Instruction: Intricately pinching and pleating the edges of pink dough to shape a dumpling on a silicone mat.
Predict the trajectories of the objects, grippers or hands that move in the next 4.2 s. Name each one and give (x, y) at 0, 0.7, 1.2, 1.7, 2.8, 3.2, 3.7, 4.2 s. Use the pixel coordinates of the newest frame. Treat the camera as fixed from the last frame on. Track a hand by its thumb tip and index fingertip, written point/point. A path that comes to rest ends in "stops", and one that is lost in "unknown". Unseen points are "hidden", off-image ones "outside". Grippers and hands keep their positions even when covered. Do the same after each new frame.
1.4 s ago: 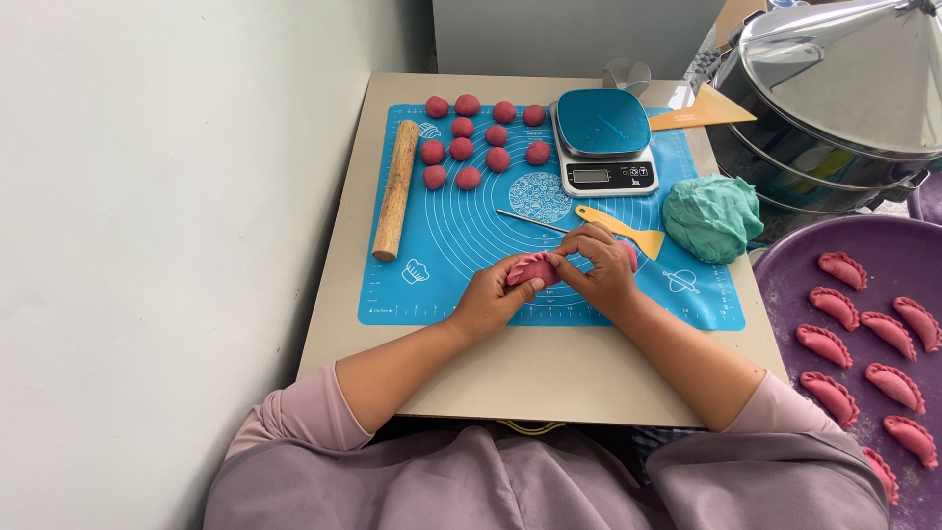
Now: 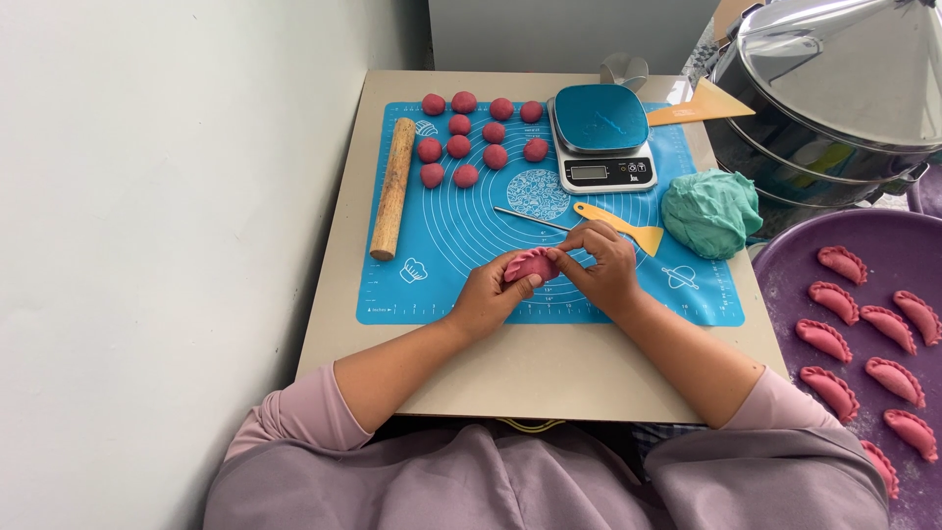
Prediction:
right hand: (549, 249)/(556, 250) (564, 235)/(562, 226) (546, 248)/(546, 246) stops

